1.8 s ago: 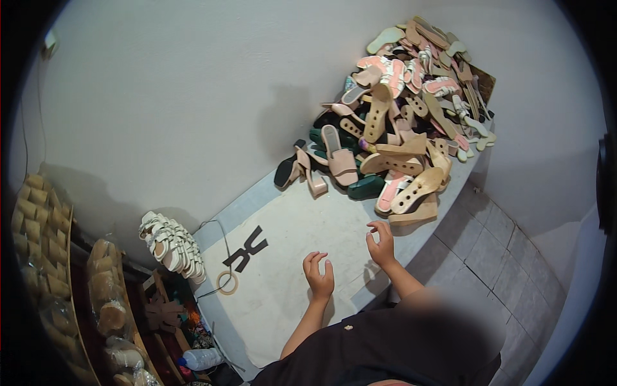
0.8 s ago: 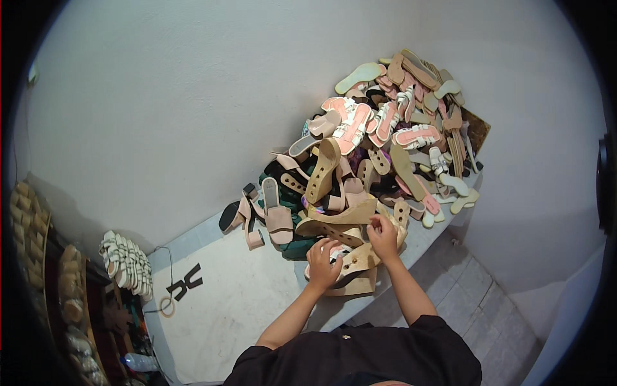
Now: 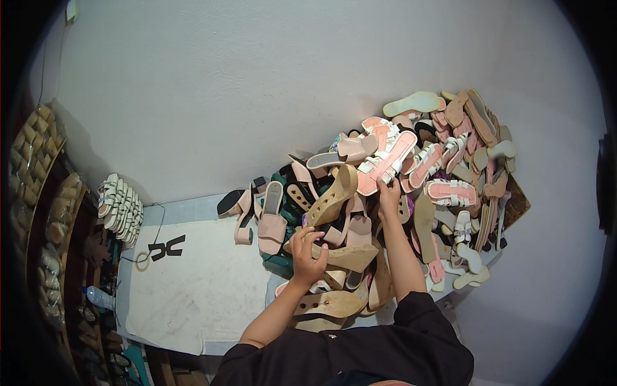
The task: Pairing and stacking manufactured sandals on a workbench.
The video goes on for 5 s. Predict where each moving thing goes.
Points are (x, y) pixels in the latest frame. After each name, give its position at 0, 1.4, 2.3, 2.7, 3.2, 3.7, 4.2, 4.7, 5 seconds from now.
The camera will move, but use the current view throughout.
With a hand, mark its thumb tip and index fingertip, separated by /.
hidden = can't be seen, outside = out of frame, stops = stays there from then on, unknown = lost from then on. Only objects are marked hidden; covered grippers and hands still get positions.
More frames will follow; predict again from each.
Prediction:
white jeweled sandal pair: (388, 162) (303, 262) (320, 279) (320, 277) (316, 272) (272, 284) (230, 295) (193, 291) (173, 257)
left hand: (325, 248)/(321, 236) (271, 290)/(300, 265) (307, 317)/(276, 292) (307, 321)/(281, 311) (276, 308)/(277, 305) (236, 299)/(234, 290) (235, 322)/(222, 313) (202, 309)/(200, 308) (176, 278)/(177, 278)
right hand: (379, 179)/(383, 174) (339, 249)/(345, 227) (337, 246)/(346, 233) (344, 247)/(355, 234) (347, 246)/(365, 228) (300, 267)/(317, 241) (250, 278)/(258, 247) (214, 321)/(216, 301) (185, 281)/(193, 265)

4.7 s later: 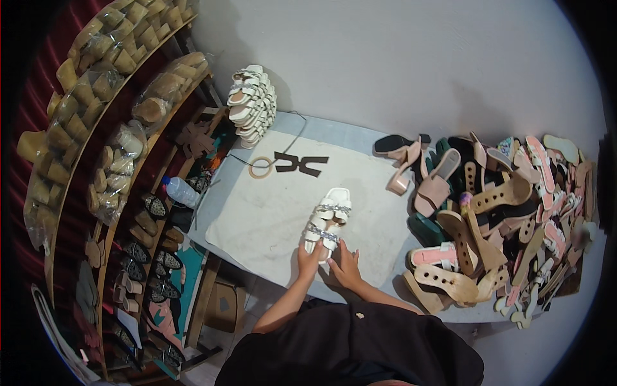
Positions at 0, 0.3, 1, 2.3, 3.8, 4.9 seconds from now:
white jeweled sandal pair: (327, 222) (314, 178) (286, 136) (282, 131) stops
white jeweled sandal: (434, 257) (434, 257) (434, 257) (434, 257) (441, 241) (431, 251)
wooden wedge sole: (485, 246) (485, 246) (485, 246) (485, 246) (478, 238) (475, 236)
left hand: (320, 242)/(315, 239) (303, 200)/(301, 199) (295, 161)/(275, 146) (389, 263)/(398, 243) (431, 240)/(432, 228) (408, 260)/(424, 243)
right hand: (330, 260)/(342, 240) (314, 206)/(328, 193) (307, 167)/(314, 158) (404, 270)/(412, 257) (464, 264)/(476, 250) (466, 248)/(488, 231)

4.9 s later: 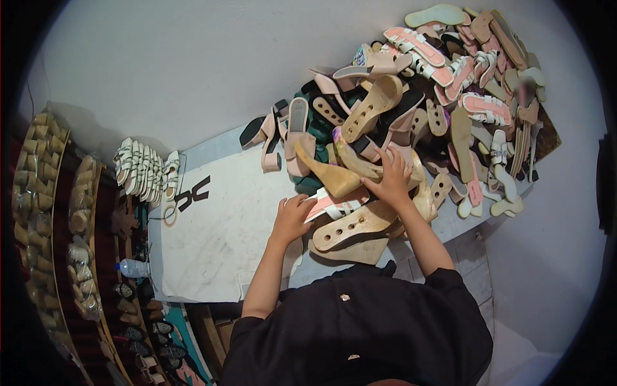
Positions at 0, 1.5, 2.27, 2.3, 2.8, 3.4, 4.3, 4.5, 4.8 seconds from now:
white jeweled sandal pair: (418, 54) (409, 41) (282, 228) (276, 229) (197, 234) (173, 171) stops
white jeweled sandal: (333, 204) (319, 208) stops
wooden wedge sole: (364, 164) (386, 174) stops
left hand: (312, 225)/(315, 201) (308, 185)/(302, 172) (246, 223)/(242, 217) (241, 223)/(236, 216) (170, 217)/(163, 212) (180, 208)/(170, 204) (186, 201)/(171, 192) (200, 205)/(185, 194) (227, 196)/(216, 179)
right hand: (365, 181)/(378, 150) (443, 111)/(429, 82) (323, 173)/(316, 166) (315, 174)/(308, 168) (228, 239)/(225, 228) (181, 179)/(187, 176) (186, 185)/(194, 167) (205, 193)/(207, 176) (237, 175)/(232, 160)

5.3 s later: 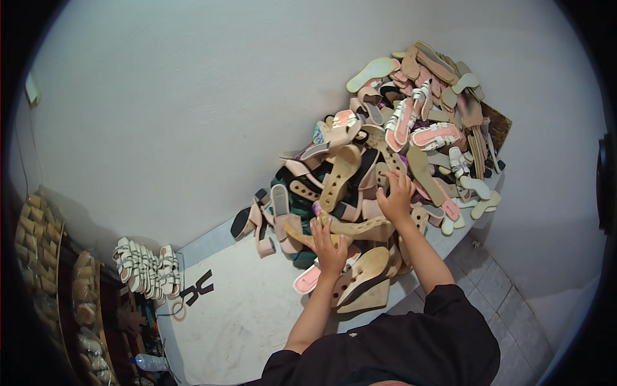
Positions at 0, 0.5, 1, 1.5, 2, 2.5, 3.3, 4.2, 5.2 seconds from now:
white jeweled sandal: (344, 122) (344, 122) (357, 107) (347, 168) (309, 273) (375, 229) (352, 244) (289, 289) (279, 308)
white jeweled sandal: (313, 277) (313, 277) (313, 277) (313, 277) (323, 269) (332, 262) (230, 270) (269, 328) (269, 330)
left hand: (342, 239)/(329, 221) (344, 214)/(329, 199) (324, 215)/(314, 205) (315, 224)/(306, 214) (295, 276)/(301, 261) (323, 280)/(310, 268) (242, 298)/(246, 292) (282, 341)/(254, 320) (280, 344)/(254, 323)
right hand: (381, 191)/(383, 176) (372, 143)/(370, 136) (363, 117)/(355, 108) (364, 181)/(358, 176) (337, 274)/(331, 255) (385, 246)/(382, 248) (363, 262)/(361, 264) (287, 312)/(292, 312) (288, 317)/(298, 311)

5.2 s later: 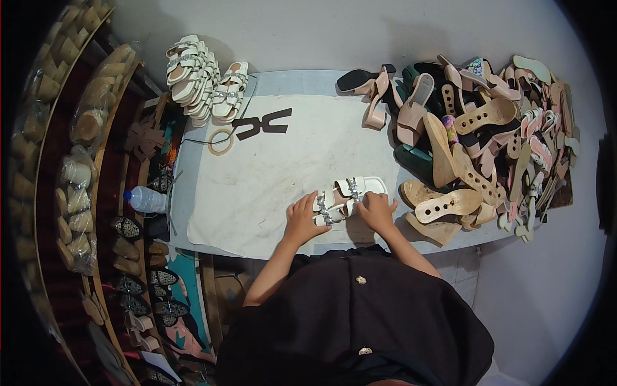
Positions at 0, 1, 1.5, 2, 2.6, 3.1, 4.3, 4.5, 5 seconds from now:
white jeweled sandal: (357, 191) (346, 197) (316, 196) (275, 166) (229, 98) stops
white jeweled sandal: (328, 208) (322, 214) (297, 181) (265, 137) (232, 75) stops
left hand: (330, 229)/(316, 194) (313, 223)/(296, 220) (279, 179)/(274, 173) (236, 145)/(231, 141) (233, 122)/(216, 115) (240, 120)/(222, 110) (321, 153)/(310, 132) (369, 151)/(365, 130) (475, 183)/(478, 164)
right hand: (357, 205)/(367, 203) (364, 199)/(377, 191) (349, 202)/(348, 174) (286, 175)/(284, 166) (237, 99)/(244, 96) (240, 102)/(246, 93) (392, 146)/(395, 138) (449, 168)/(453, 161) (507, 173)/(517, 166)

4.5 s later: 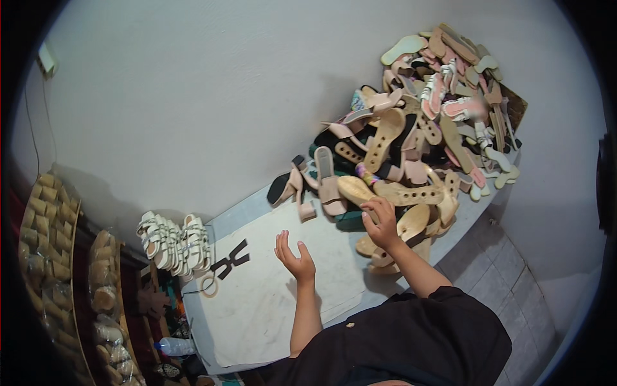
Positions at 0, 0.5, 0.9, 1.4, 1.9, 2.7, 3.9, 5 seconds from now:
white jeweled sandal pair: (432, 96) (432, 96) (432, 97) (455, 95) (469, 165) (382, 197) (213, 330) (195, 277)
white jeweled sandal pair: (463, 108) (463, 108) (463, 108) (463, 108) (463, 108) (457, 100) (230, 259) (182, 235)
left hand: (300, 245)/(286, 233) (406, 202)/(396, 187) (406, 193)/(395, 180) (424, 170)/(414, 156) (458, 185)/(452, 170) (374, 211)/(368, 208) (220, 334)/(216, 330) (206, 282)/(203, 278)
right hand: (365, 216)/(364, 209) (437, 163)/(442, 148) (419, 119)/(430, 102) (471, 101)/(468, 98) (470, 138)/(465, 142) (465, 110)/(461, 99) (236, 237)/(239, 235) (204, 239)/(207, 239)

